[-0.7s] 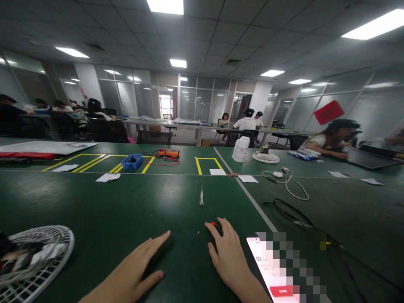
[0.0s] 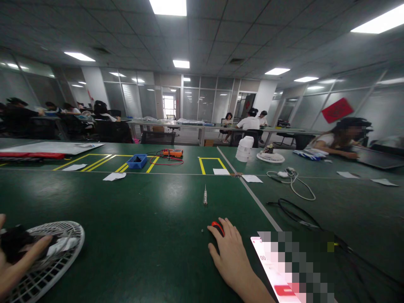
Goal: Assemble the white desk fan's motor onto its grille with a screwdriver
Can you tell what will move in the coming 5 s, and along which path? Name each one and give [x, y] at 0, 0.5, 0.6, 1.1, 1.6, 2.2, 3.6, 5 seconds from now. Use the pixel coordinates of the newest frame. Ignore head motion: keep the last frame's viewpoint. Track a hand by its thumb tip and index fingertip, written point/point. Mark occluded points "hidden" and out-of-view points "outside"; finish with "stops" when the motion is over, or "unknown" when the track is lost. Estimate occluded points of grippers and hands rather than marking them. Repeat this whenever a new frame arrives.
white fan grille with motor: [68, 248] [84, 247] [106, 240] [167, 227] [174, 224] stops
right hand: [214, 243]/[208, 227] [224, 236]/[218, 219] [224, 236]/[219, 218] [217, 239]/[209, 224] [212, 238]/[206, 231] [209, 233]/[206, 233] [214, 233]/[212, 237] [215, 227]/[213, 219]

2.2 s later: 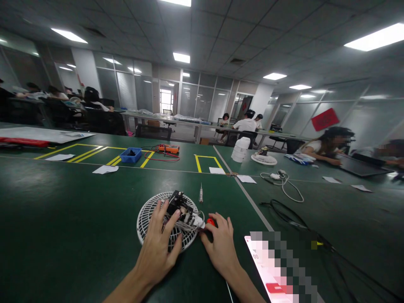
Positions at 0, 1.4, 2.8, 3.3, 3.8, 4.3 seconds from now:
red and black screwdriver: [211, 225] [211, 225] [217, 231] [215, 237] [216, 237] [226, 223]
left hand: [176, 232]/[180, 211] [177, 238]/[181, 221] [182, 243]/[186, 242] [177, 240]/[179, 244] stops
right hand: [204, 231]/[201, 231] [209, 231]/[207, 236] [212, 226]/[210, 217] [213, 235]/[220, 210] [217, 221]/[219, 208] [232, 216]/[233, 213]

